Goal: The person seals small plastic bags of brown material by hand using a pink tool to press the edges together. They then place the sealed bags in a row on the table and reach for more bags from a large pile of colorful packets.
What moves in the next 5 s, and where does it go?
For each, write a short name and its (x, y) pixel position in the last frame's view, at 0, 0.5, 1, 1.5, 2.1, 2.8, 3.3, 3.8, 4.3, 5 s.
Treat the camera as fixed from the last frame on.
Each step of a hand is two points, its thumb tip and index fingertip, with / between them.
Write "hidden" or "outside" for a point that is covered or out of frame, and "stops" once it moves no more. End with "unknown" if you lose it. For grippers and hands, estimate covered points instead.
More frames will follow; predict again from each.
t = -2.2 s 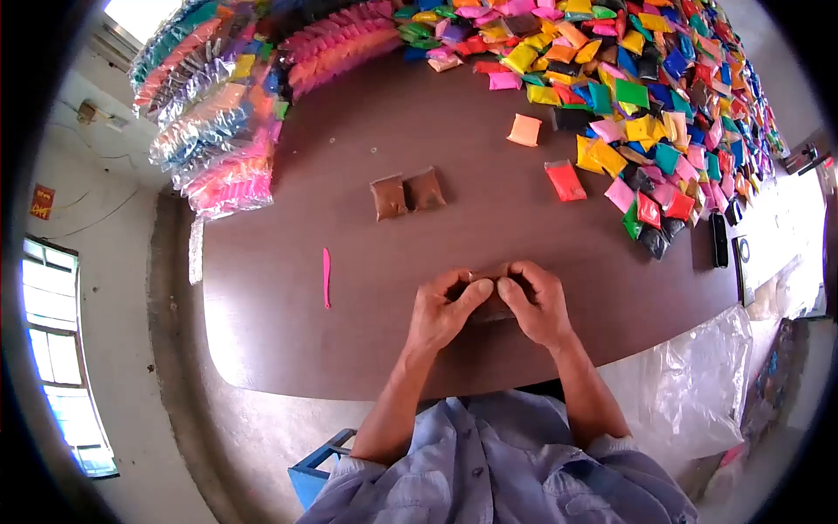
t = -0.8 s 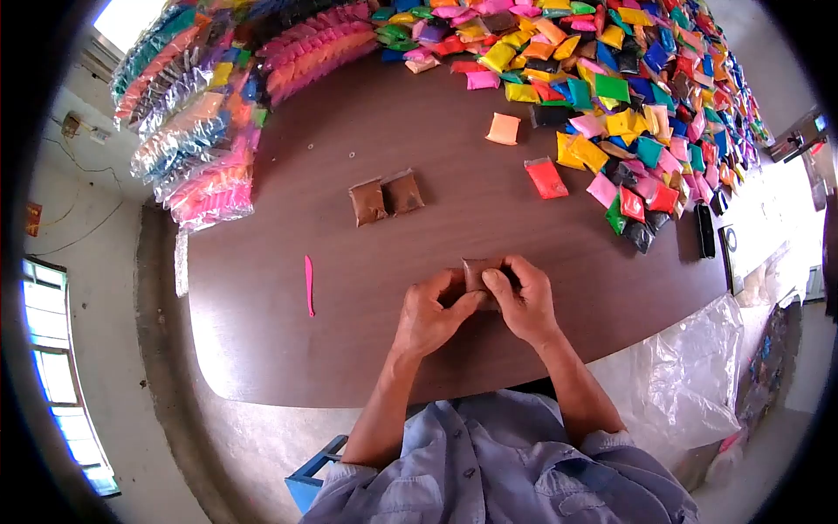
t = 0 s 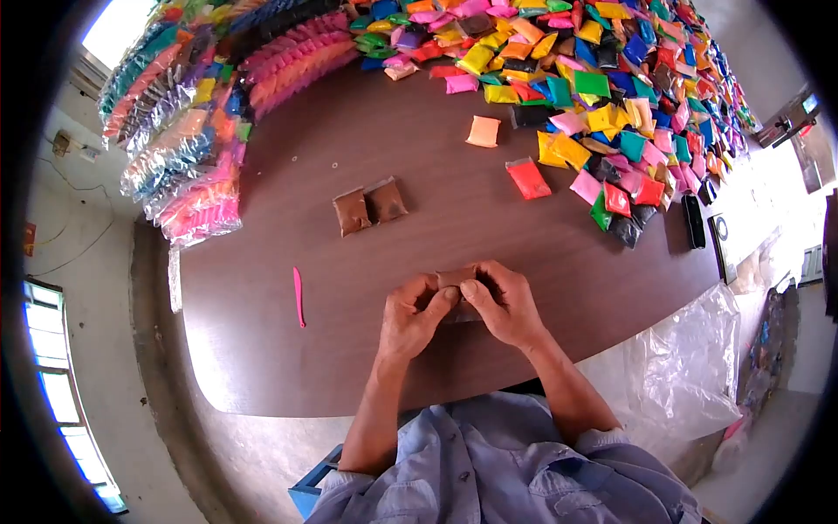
small brown packet: (457, 284) (456, 300) (456, 294) (468, 280) (479, 276) (486, 302) stops
pink plastic tool: (299, 296) (299, 296) (299, 296) (299, 296) (299, 296) (309, 289) (337, 296) (483, 293) (501, 285) (470, 278)
left hand: (451, 290)/(449, 291) (445, 289)/(444, 281) (457, 297)/(448, 286) (464, 298)/(452, 292) (336, 300)/(316, 295) (305, 305)/(300, 302) (329, 309)/(324, 304) (463, 298)/(464, 293) (481, 288)/(481, 286) (455, 283)/(452, 281)
right hand: (466, 283)/(465, 277) (460, 292)/(457, 284) (468, 282)/(462, 278) (475, 272)/(476, 272) (493, 288)/(494, 275) (495, 339)/(491, 306) (493, 335)/(492, 306) (494, 333)/(494, 312) (496, 328)/(493, 309) (497, 325)/(495, 309)

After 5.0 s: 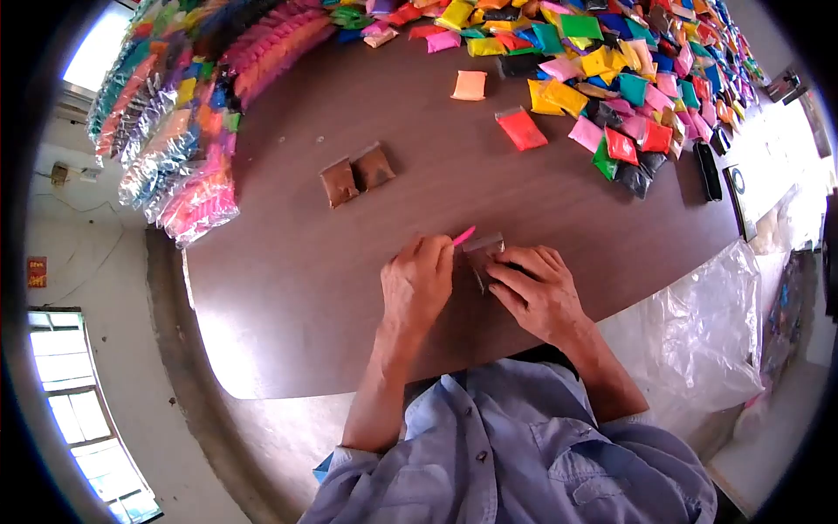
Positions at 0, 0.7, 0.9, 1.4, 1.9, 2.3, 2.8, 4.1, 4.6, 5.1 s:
small brown packet: (486, 259) (490, 260) (488, 261) (491, 259) (495, 259) (488, 260) (487, 256) (474, 259) (470, 258) (465, 258)
pink plastic tool: (461, 238) (480, 257) (479, 255) (495, 251) (501, 251) (481, 252) (460, 243) (437, 262) stops
left hand: (448, 245)/(446, 244) (463, 269)/(462, 264) (465, 262)/(464, 258) (479, 258)/(477, 256) (483, 255)/(483, 252) (465, 262)/(464, 259) (453, 256)/(452, 254) (438, 280)/(434, 278) stops
right hand: (496, 288)/(492, 271) (498, 289)/(500, 275) (498, 289)/(498, 275) (500, 285)/(497, 274) (499, 287)/(496, 275) (500, 285)/(499, 271) (498, 280)/(498, 263) (488, 266)/(491, 252) (487, 275)/(484, 262) (484, 278)/(485, 264)

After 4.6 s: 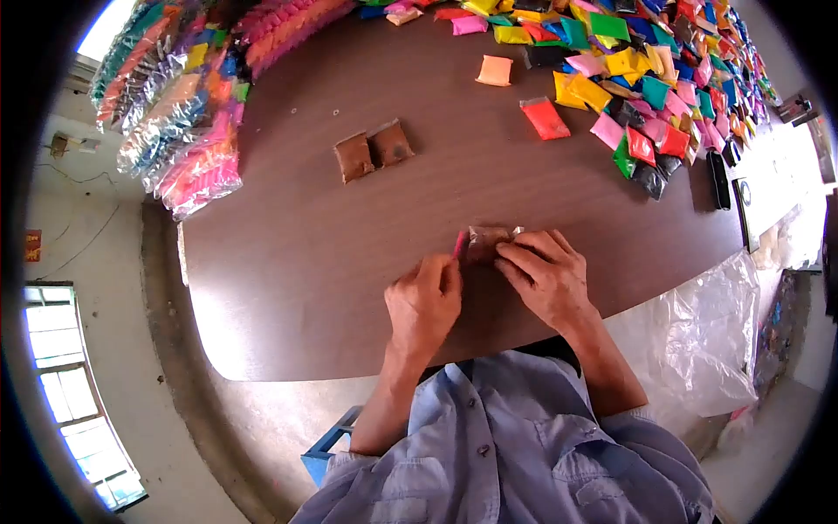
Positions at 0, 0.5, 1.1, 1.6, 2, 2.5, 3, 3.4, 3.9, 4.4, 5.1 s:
pink plastic tool: (458, 246) (456, 245) (447, 239) (456, 231) (458, 222) (451, 225) (453, 232) (457, 236) (462, 238) (463, 237) (490, 226)
left hand: (453, 264)/(447, 265) (448, 260)/(444, 261) (441, 254)/(436, 254) (450, 247)/(443, 248) (452, 234)/(446, 238) (443, 237)/(438, 238) (442, 248)/(439, 251) (450, 247)/(443, 249) (451, 252)/(444, 251) (448, 248)/(443, 246) (474, 232)/(470, 230)

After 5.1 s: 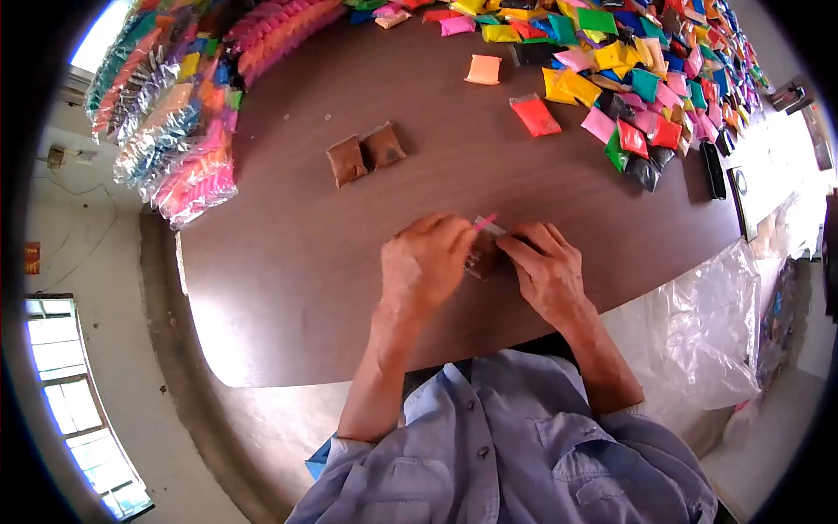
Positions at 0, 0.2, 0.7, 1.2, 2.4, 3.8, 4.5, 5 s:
small brown packet: (483, 250) (489, 253) (482, 249) (480, 245) (488, 246) (481, 252) (481, 252) (434, 170)
pink plastic tool: (483, 224) (492, 227) (471, 219) (452, 240) (468, 257) (286, 204) (283, 187) (284, 186)
left hand: (467, 231)/(463, 229) (477, 230)/(472, 229) (457, 226)/(452, 224) (442, 256)/(438, 252) (461, 276)/(455, 276) (285, 217)/(287, 225) (281, 199)/(282, 204) (282, 199)/(285, 203)
right hand: (520, 255)/(504, 243) (521, 255)/(504, 240) (518, 256)/(503, 242) (493, 273)/(491, 258) (489, 256)/(493, 237) (474, 311)/(481, 252) (468, 278)/(478, 242) (452, 193)/(438, 175)

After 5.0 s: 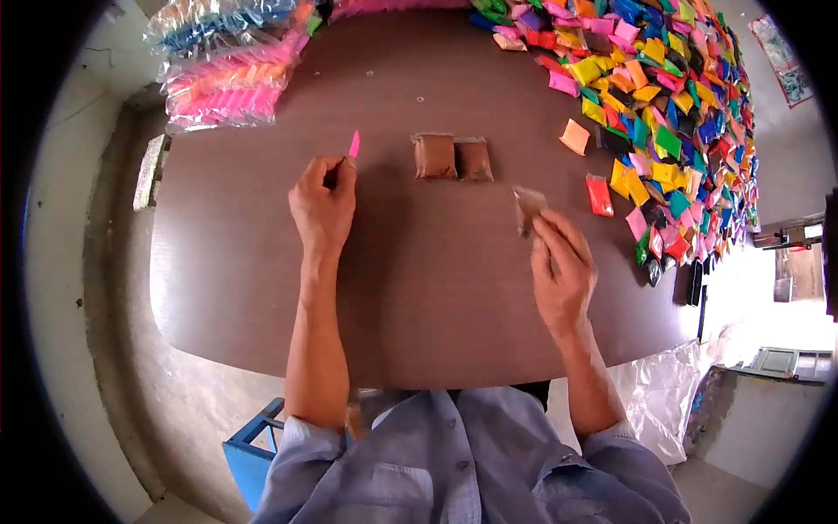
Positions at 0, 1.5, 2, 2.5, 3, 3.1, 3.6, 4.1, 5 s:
small brown packet: (530, 211) (475, 157) stops
pink plastic tool: (354, 147) (343, 148) (331, 153) (341, 149) (345, 146) (345, 144) (339, 146) (345, 183) (340, 217)
small brown packet: hidden (732, 166) (719, 164) (708, 186) (578, 260) (575, 264) (570, 276) (582, 291) (567, 317)
left hand: (347, 160)/(343, 165) (332, 159)/(329, 165) (322, 161)/(318, 168) (332, 161)/(329, 166) (337, 159)/(335, 167) (335, 157)/(332, 165) (330, 158)/(330, 163) (333, 197)/(329, 198) (512, 308)/(504, 303)
right hand: (542, 239)/(542, 219) (696, 197)/(699, 189) (720, 170)/(718, 178) (708, 190)/(707, 178) (560, 261)/(554, 253) (557, 263)/(550, 252) (540, 281)/(539, 260) (541, 286)/(534, 269) (520, 328)/(519, 295)

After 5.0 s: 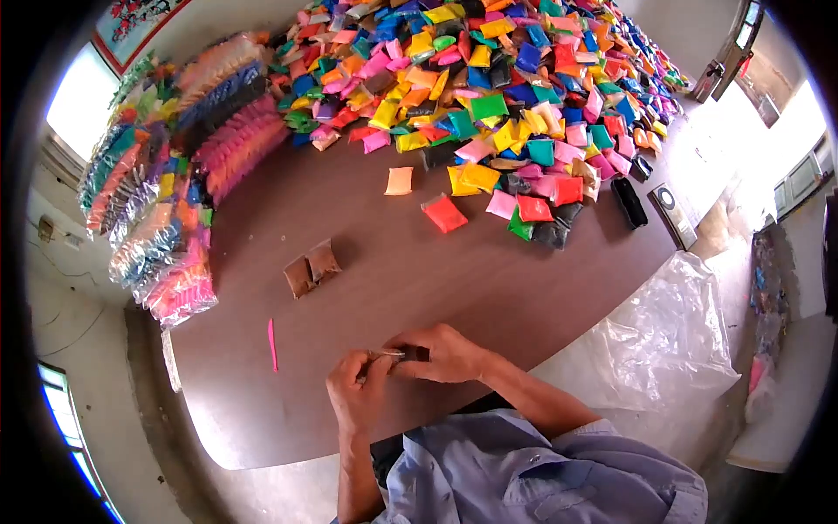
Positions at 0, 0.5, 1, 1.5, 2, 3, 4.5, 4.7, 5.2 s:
small brown packet: (397, 352) (377, 359) (371, 365) (361, 363) (368, 362) (355, 366) (364, 362) stops
right hand: (397, 371)/(388, 345) (398, 370)/(390, 346) (403, 359)/(401, 349) (401, 352)/(400, 341) (402, 355)/(400, 343) (393, 353)/(393, 346) (399, 352)/(397, 345) stops

